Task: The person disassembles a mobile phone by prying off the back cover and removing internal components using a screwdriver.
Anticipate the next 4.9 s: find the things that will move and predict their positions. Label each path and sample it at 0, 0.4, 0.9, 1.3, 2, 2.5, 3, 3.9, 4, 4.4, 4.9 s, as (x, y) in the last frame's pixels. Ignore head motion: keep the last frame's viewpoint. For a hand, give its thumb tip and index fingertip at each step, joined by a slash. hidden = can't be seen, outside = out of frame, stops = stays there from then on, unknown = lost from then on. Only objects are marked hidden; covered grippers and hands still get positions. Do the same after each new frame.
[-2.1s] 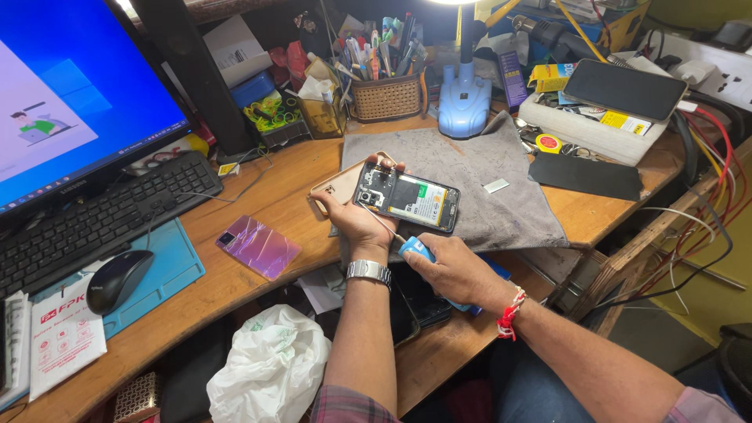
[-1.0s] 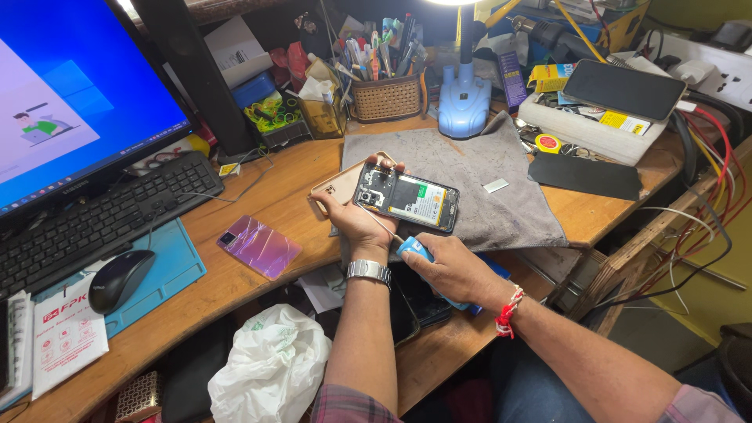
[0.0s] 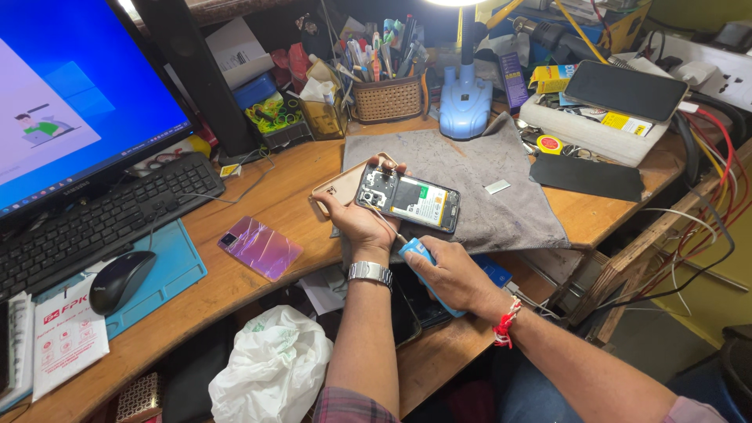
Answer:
opened black phone with exposed battery: (408, 200) (408, 200) (409, 200) (409, 200) (409, 200) (409, 199) (410, 199) (411, 200) (411, 199) (408, 200) (418, 216)
blue electric screwdriver tool: (430, 271) (427, 271) (426, 271) (426, 270) (424, 274) (424, 277) (421, 277) (418, 276) (417, 276) (469, 302) (500, 338)
left hand: (306, 196)/(375, 161) (307, 195)/(376, 161) (307, 195)/(376, 161) (308, 195)/(377, 161) (308, 195)/(376, 161) (308, 195)/(376, 161) (309, 195)/(377, 161) (310, 195)/(379, 162) (310, 195)/(380, 162) (334, 171)/(370, 166) (410, 209)/(403, 212)
right hand: (408, 253)/(420, 264) (406, 253)/(419, 265) (404, 252)/(418, 263) (402, 248)/(418, 265) (401, 254)/(415, 267) (402, 257)/(415, 270) (399, 255)/(415, 274) (395, 252)/(410, 270) (398, 251)/(408, 272) (465, 270)/(450, 284) (495, 306)/(480, 321)

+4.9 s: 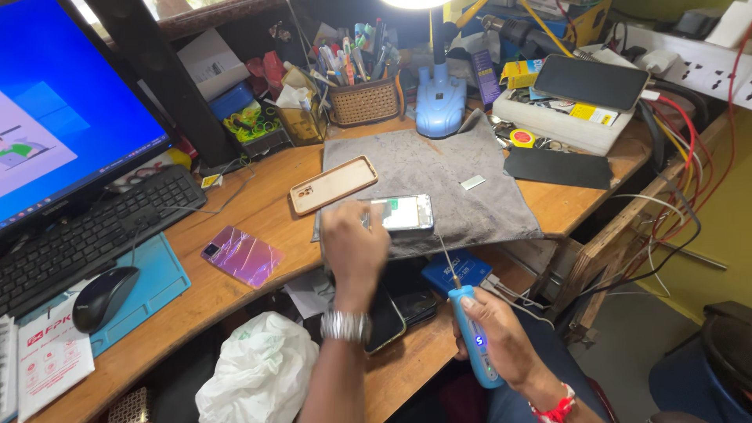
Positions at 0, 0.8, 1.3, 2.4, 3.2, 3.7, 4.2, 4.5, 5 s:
opened black phone with exposed battery: (387, 215) (381, 219) (387, 211) (402, 224) stops
blue electric screwdriver tool: (474, 329) (462, 367) (479, 347) (440, 319) (442, 316) (444, 315) stops
left hand: (379, 209)/(374, 213) (330, 216)/(342, 228) (408, 232)/(391, 182) (419, 246)/(396, 203) stops
right hand: (466, 298)/(454, 315) (443, 353)/(438, 349) (472, 315)/(461, 329) (450, 285)/(424, 295) (451, 282)/(427, 292) (450, 281)/(428, 290) (451, 279)/(431, 289) stops

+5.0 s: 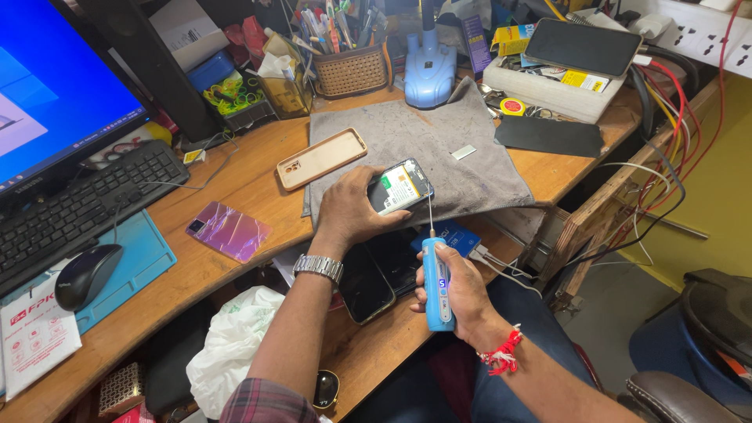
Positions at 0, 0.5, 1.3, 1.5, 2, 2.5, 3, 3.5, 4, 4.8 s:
blue electric screwdriver tool: (437, 278) (437, 280) (439, 278) (439, 278) (437, 277) (445, 280) (445, 278) (445, 277) (446, 274) (458, 269)
right hand: (442, 243)/(421, 256) (441, 246)/(421, 258) (441, 243)/(422, 256) (441, 243)/(422, 256) (438, 244)/(419, 256) (446, 246)/(426, 259) (445, 244)/(426, 257) (445, 243)/(425, 256) (445, 240)/(427, 254) (449, 238)/(445, 257)

